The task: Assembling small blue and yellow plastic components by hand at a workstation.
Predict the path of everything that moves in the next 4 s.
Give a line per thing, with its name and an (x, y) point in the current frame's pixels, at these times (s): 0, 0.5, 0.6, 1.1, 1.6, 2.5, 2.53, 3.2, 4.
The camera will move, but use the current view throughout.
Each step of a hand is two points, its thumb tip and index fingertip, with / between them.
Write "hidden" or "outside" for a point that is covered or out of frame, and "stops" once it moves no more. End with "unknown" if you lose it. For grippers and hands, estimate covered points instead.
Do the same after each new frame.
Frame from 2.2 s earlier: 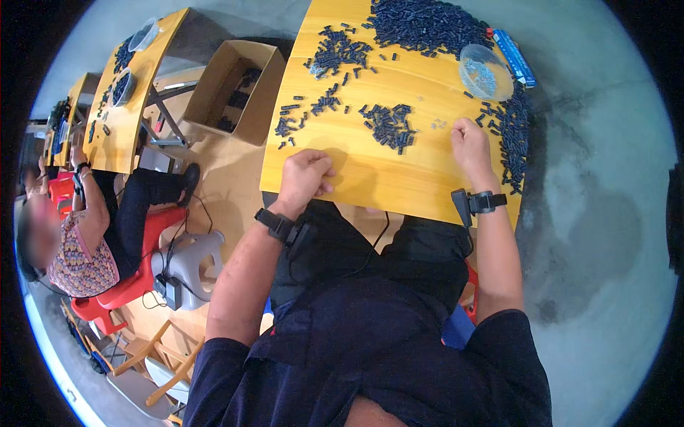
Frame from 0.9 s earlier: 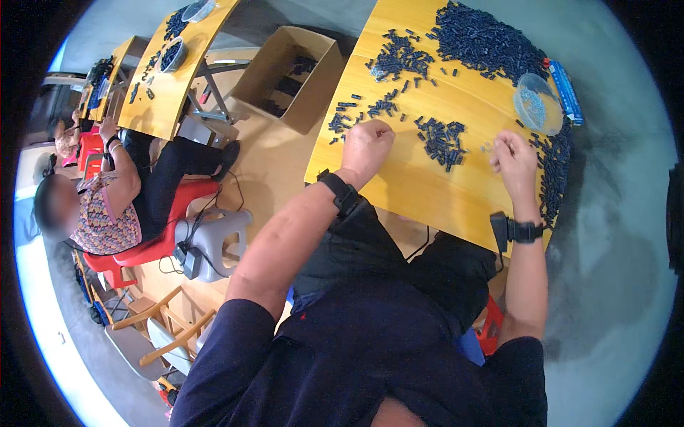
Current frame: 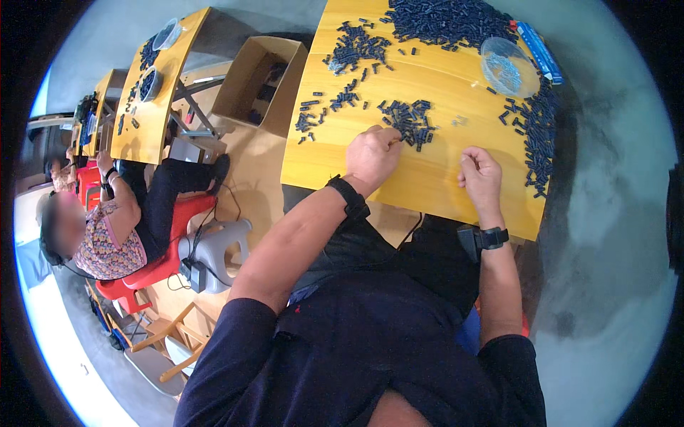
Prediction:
dark blue plastic housing: hidden hidden hidden hidden hidden (398, 150) (398, 151) (386, 160) (388, 178)
tiny metal insert: hidden hidden hidden hidden hidden (451, 159) (451, 159) (401, 174) (392, 176)
left hand: (397, 144)/(396, 139) (402, 143)/(399, 140) (402, 143)/(399, 140) (409, 141)/(402, 139) (406, 136)/(399, 133) (389, 151)/(400, 146) (389, 153)/(400, 147) (382, 165)/(394, 158) (375, 174)/(382, 169)
right hand: (463, 156)/(461, 154) (461, 157)/(458, 155) (460, 157)/(458, 156) (460, 157)/(458, 156) (460, 157)/(457, 156) (460, 158)/(455, 154) (457, 158)/(452, 153) (409, 177)/(404, 175) (401, 176)/(395, 172)

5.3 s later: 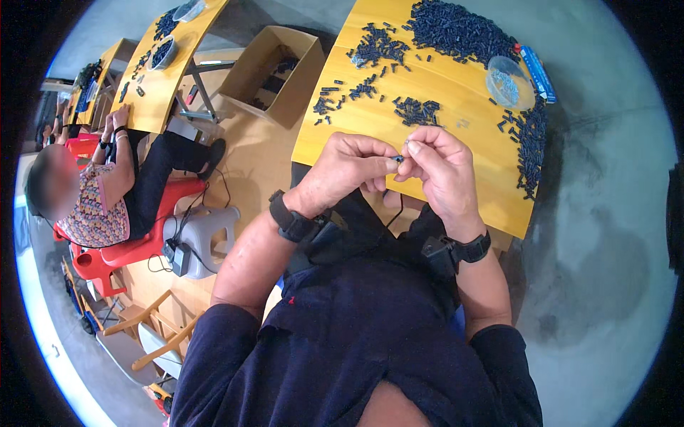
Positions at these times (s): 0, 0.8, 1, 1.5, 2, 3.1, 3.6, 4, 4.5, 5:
dark blue plastic housing: (398, 159) (393, 162) (391, 163) (391, 162) (391, 165) (393, 158) (396, 166) (398, 173) (395, 184) (389, 180)
tiny metal insert: (407, 142) (394, 154) (393, 155) (403, 160) (397, 165) hidden hidden hidden hidden hidden
left hand: (393, 161)/(397, 163) (391, 165)/(395, 165) (391, 166)/(392, 169) (388, 166)/(393, 162) (390, 171)/(395, 166) (392, 163)/(396, 164) (396, 177)/(399, 180) (396, 178)/(399, 180) (394, 189)/(396, 187) (390, 185)/(392, 183)
right hand: (415, 142)/(409, 142) (402, 151)/(395, 149) (401, 153)/(393, 149) (412, 159)/(406, 159) (404, 163)/(399, 164) (406, 167)/(399, 159) (406, 180)/(401, 176) (425, 168)/(423, 170) (449, 144)/(450, 146) (437, 134)/(437, 135)

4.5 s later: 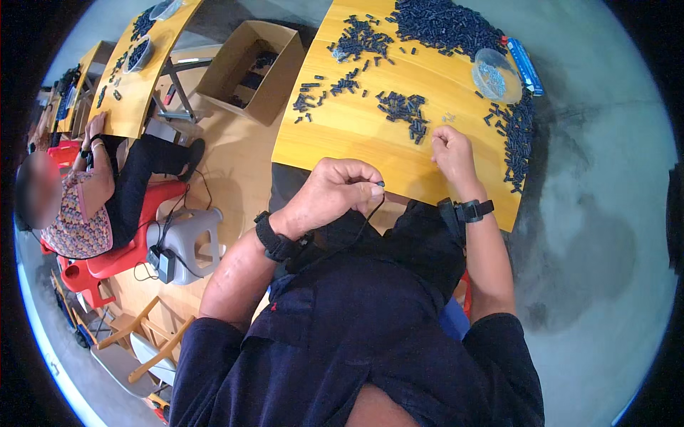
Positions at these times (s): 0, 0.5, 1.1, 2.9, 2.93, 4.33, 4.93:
dark blue plastic housing: (381, 184) (375, 180) (368, 168) (373, 150) (373, 151) (381, 148) (394, 137)
small dark blue plastic cap: hidden hidden hidden (386, 148) (386, 149) (387, 146) (398, 134)
left hand: (380, 190)/(382, 187) (376, 185)/(377, 183) (369, 174)/(371, 173) (371, 158)/(375, 151) (371, 159)/(375, 152) (381, 154)/(388, 153) (388, 146)/(395, 141)
right hand: (435, 139)/(435, 140) (422, 129)/(422, 130) (388, 97)/(387, 97) (396, 144)/(389, 142) (396, 144)/(389, 142) (396, 136)/(388, 144) (424, 107)/(401, 145)

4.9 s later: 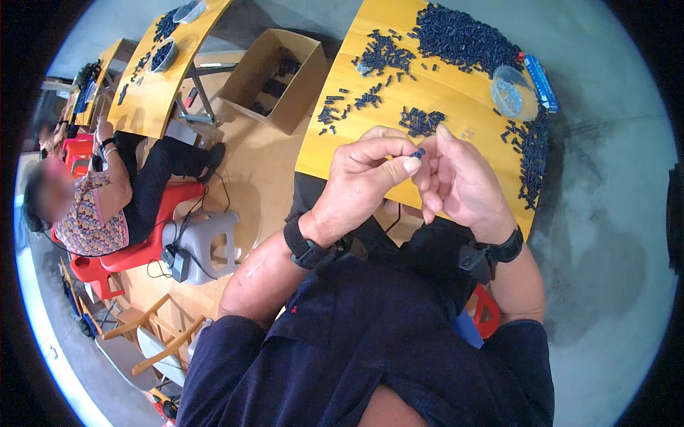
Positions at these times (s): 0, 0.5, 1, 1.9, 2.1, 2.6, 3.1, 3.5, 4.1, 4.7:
dark blue plastic housing: (417, 155) (421, 174) (422, 182) (415, 177) (412, 176) hidden hidden hidden hidden hidden
left hand: (411, 163)/(418, 158) (418, 181)/(424, 175) (421, 196)/(436, 183) (411, 184)/(414, 191) (408, 181)/(415, 186) (375, 173)/(374, 164) (359, 153)/(362, 153) (365, 143)/(368, 143) (371, 148)/(369, 148) (374, 143)/(373, 143)
right hand: (447, 127)/(423, 163) (433, 143)/(427, 199) (424, 152)/(431, 208) (435, 154)/(417, 204) (430, 153)/(412, 197) (462, 160)/(468, 178) (491, 159)/(497, 166) (456, 155)/(461, 158) (430, 132)/(434, 133) (400, 127)/(406, 129)

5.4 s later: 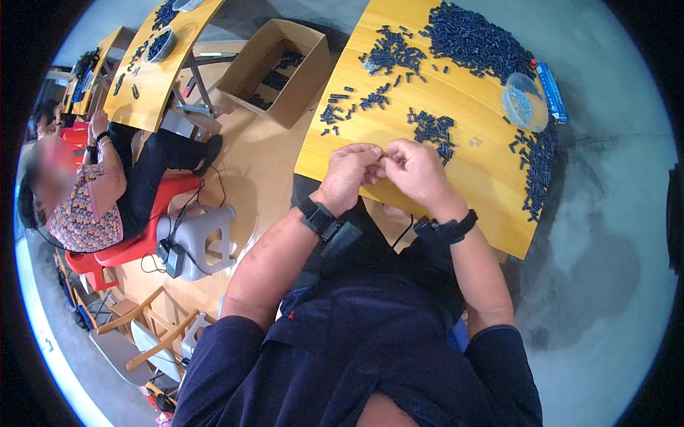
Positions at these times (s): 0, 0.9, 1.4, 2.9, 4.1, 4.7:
dark blue plastic housing: (384, 155) hidden hidden (384, 163) (402, 169) (400, 167)
left hand: (377, 150)/(384, 153) (379, 168)/(379, 167) (373, 171)/(375, 173) (383, 167)/(385, 165) (402, 174)/(408, 172) (388, 160)/(395, 163)
right hand: (390, 155)/(392, 155) (395, 132)/(400, 134) (373, 137)/(379, 143) (472, 148)/(470, 147) (424, 180)/(424, 185) (414, 180)/(413, 183)

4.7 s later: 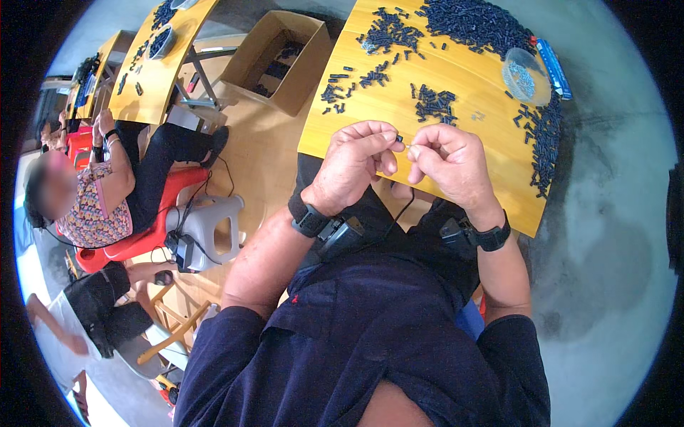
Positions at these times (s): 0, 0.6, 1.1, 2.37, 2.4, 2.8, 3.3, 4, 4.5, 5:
dark blue plastic housing: (400, 138) (404, 142) (402, 153) (406, 157) (406, 157) (400, 153) (388, 148) (400, 130) (405, 137) (406, 139)
small dark blue plastic cap: hidden hidden hidden hidden hidden hidden hidden (427, 109) (413, 129) (411, 133)
left hand: (387, 131)/(395, 134) (390, 136)/(400, 138) (396, 157)/(400, 159) (407, 163)/(412, 166) (407, 163)/(412, 166) (399, 159)/(401, 161) (389, 156)/(389, 155) (399, 139)/(402, 140) (403, 147)/(407, 143) (402, 147)/(406, 145)
right hand: (414, 150)/(413, 153) (413, 148)/(412, 150) (413, 151)/(412, 155) (418, 163)/(412, 155) (419, 163)/(412, 155) (413, 106)/(410, 107) (390, 76)/(392, 76) (432, 112)/(426, 109) (421, 130)/(415, 124) (419, 133)/(414, 130)

